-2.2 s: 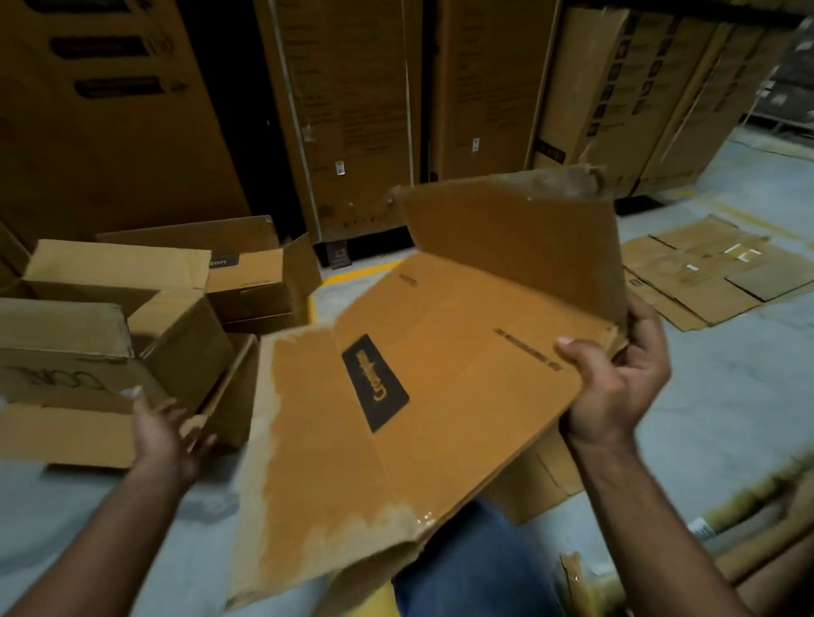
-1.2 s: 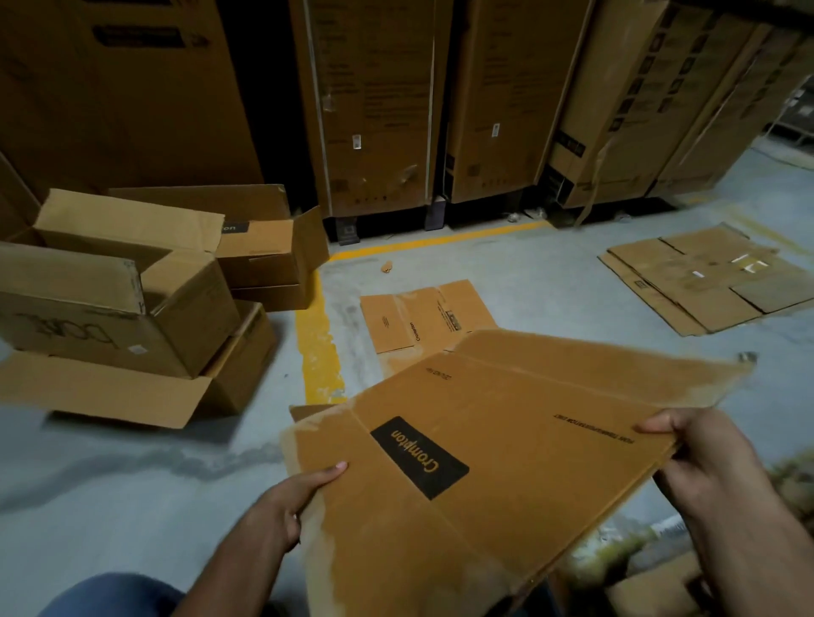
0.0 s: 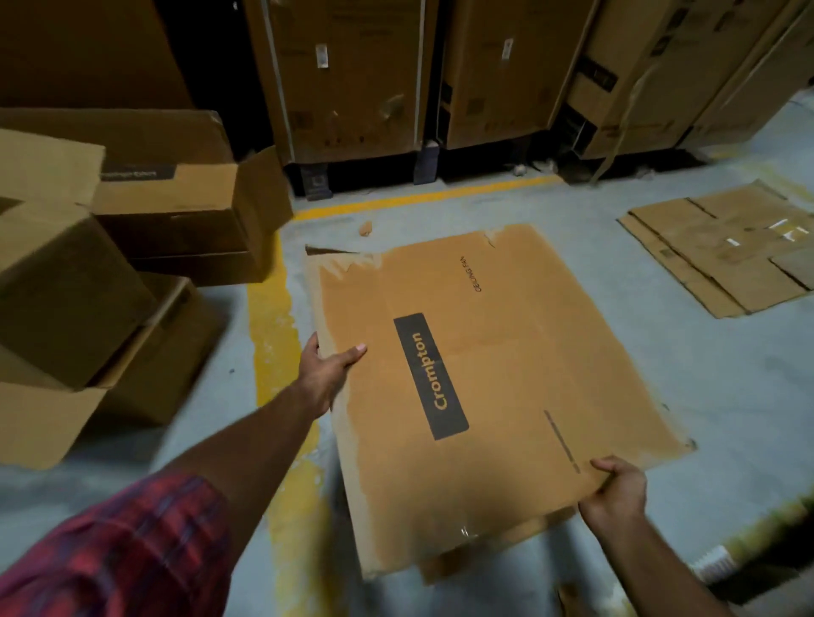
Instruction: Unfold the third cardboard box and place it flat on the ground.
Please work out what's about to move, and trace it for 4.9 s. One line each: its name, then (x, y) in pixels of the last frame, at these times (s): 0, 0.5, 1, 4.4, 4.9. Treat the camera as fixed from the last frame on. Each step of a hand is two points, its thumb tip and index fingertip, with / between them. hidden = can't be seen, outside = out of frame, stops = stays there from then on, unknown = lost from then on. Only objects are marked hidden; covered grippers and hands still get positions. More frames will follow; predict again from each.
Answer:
large Crompton ceiling fan box: (483, 375) (473, 402) (500, 429) (520, 436) (524, 428)
left hand: (363, 350)/(345, 335) (372, 377)/(341, 380) (382, 399)/(365, 415) (411, 552)/(395, 545) unknown
right hand: (592, 468)/(607, 465) (592, 470)/(614, 515) (619, 506)/(663, 568) unknown

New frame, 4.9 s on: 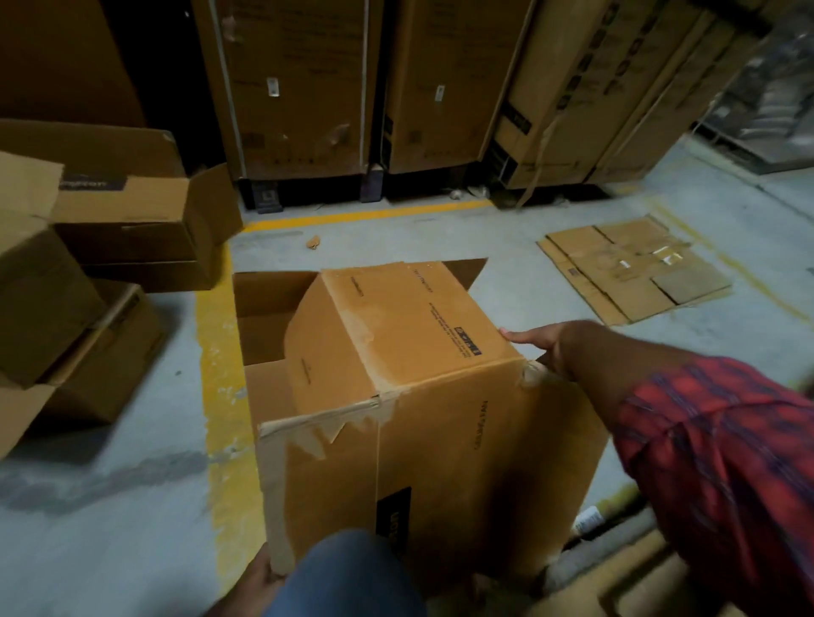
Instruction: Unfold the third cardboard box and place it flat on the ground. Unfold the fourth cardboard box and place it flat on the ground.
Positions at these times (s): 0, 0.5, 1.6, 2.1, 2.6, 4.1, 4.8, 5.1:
large Crompton ceiling fan box: (413, 403) (414, 398) (366, 390) (364, 394) (312, 461) stops
boAt cardboard box: (38, 280) (38, 280) (38, 280) (38, 280) (38, 280) outside (108, 304) (135, 287)

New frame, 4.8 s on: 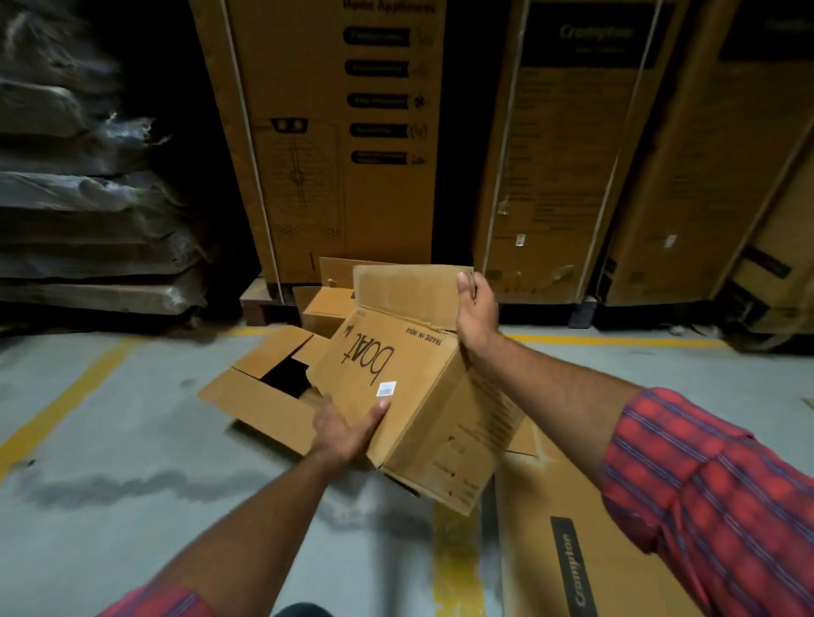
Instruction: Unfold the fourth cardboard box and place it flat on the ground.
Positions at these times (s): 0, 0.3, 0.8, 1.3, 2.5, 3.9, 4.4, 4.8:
boAt cardboard box: (413, 382) (445, 378) (486, 380) (483, 374) (505, 362) (513, 453) (516, 458) (508, 440)
left hand: (388, 398)/(333, 390) (406, 395)/(406, 420) (422, 417)/(461, 424) (415, 411)/(450, 407) (454, 372)/(501, 399) (531, 361)/(465, 291) (509, 341)/(449, 286) (486, 326)/(421, 283)
right hand: (459, 271)/(454, 283) (486, 248)/(473, 257) (521, 217)/(503, 227) (491, 299)/(506, 268) (507, 431)/(615, 411) (483, 395)/(572, 313) (489, 380)/(549, 298) (490, 384)/(534, 284)

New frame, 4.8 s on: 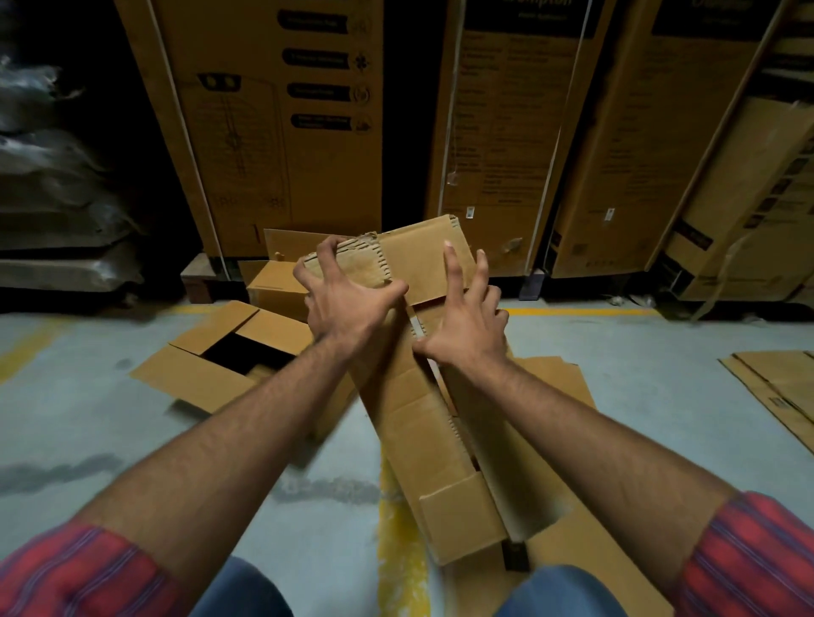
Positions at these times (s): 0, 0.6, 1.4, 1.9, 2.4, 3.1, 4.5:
boAt cardboard box: (426, 394) (424, 394) (427, 412) (451, 425) (444, 408) (416, 398) (411, 349)
left hand: (406, 284)/(340, 242) (396, 288)/(331, 251) (381, 296)/(321, 256) (377, 300)/(328, 263) (350, 305)/(373, 326) (388, 317)/(408, 340) (339, 258)/(378, 259)
right hand: (412, 343)/(451, 242) (417, 343)/(462, 270) (469, 337)/(455, 296) (490, 291)/(479, 291) (507, 252)/(495, 246) (449, 226)/(440, 228) (510, 423)/(499, 478)

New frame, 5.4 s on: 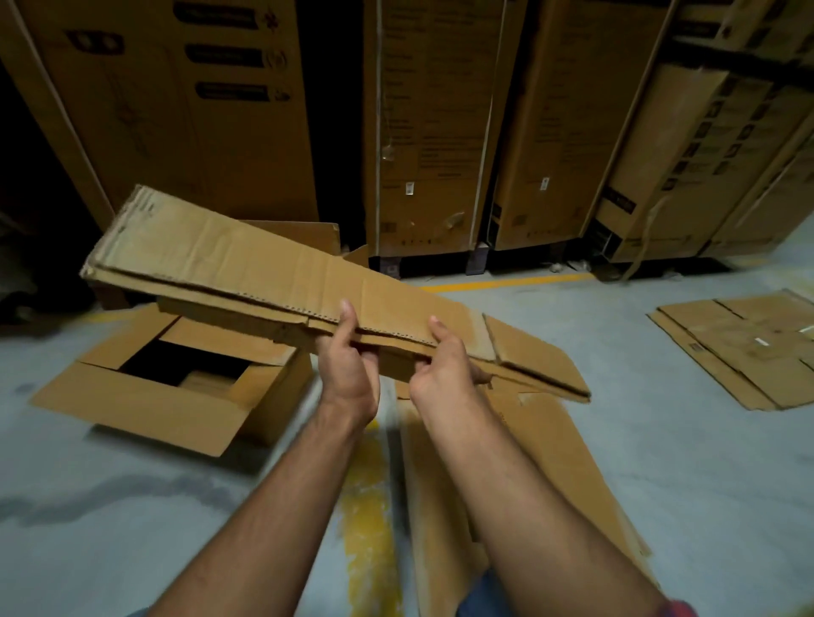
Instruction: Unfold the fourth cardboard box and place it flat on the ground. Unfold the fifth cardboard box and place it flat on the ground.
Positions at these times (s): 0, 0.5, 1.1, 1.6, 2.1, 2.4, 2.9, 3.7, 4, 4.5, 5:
boAt cardboard box: (337, 299) (405, 366) (472, 411) (479, 396) (507, 452) (494, 469) (501, 459) (495, 448) (508, 422) stops
right hand: (428, 313)/(464, 349) (492, 315)/(493, 307) (528, 312)/(529, 322) (530, 386)/(550, 369) (548, 423)/(563, 412) (550, 456)/(561, 448) (537, 452)/(560, 422) (458, 463)/(472, 430) (403, 406)/(419, 373) (317, 400)/(331, 362) (301, 423)/(310, 389)

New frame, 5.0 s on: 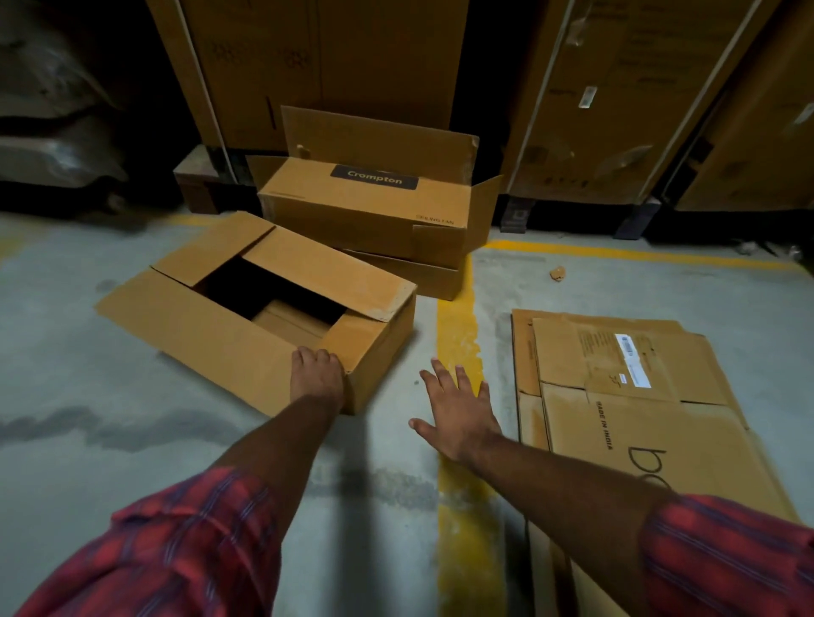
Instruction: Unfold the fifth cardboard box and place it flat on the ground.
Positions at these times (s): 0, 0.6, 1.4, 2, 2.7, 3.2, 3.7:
small Crompton ceiling fan box: (273, 312) (332, 301) (543, 260) (527, 252) (527, 240) (538, 218) (537, 274)
left hand: (333, 374)/(326, 359) (289, 333)/(298, 311) (538, 393)/(556, 352) (757, 90)/(752, 324) unknown
right hand: (412, 417)/(426, 368) (435, 449)/(467, 396) (650, 539)/(779, 423) outside outside outside outside

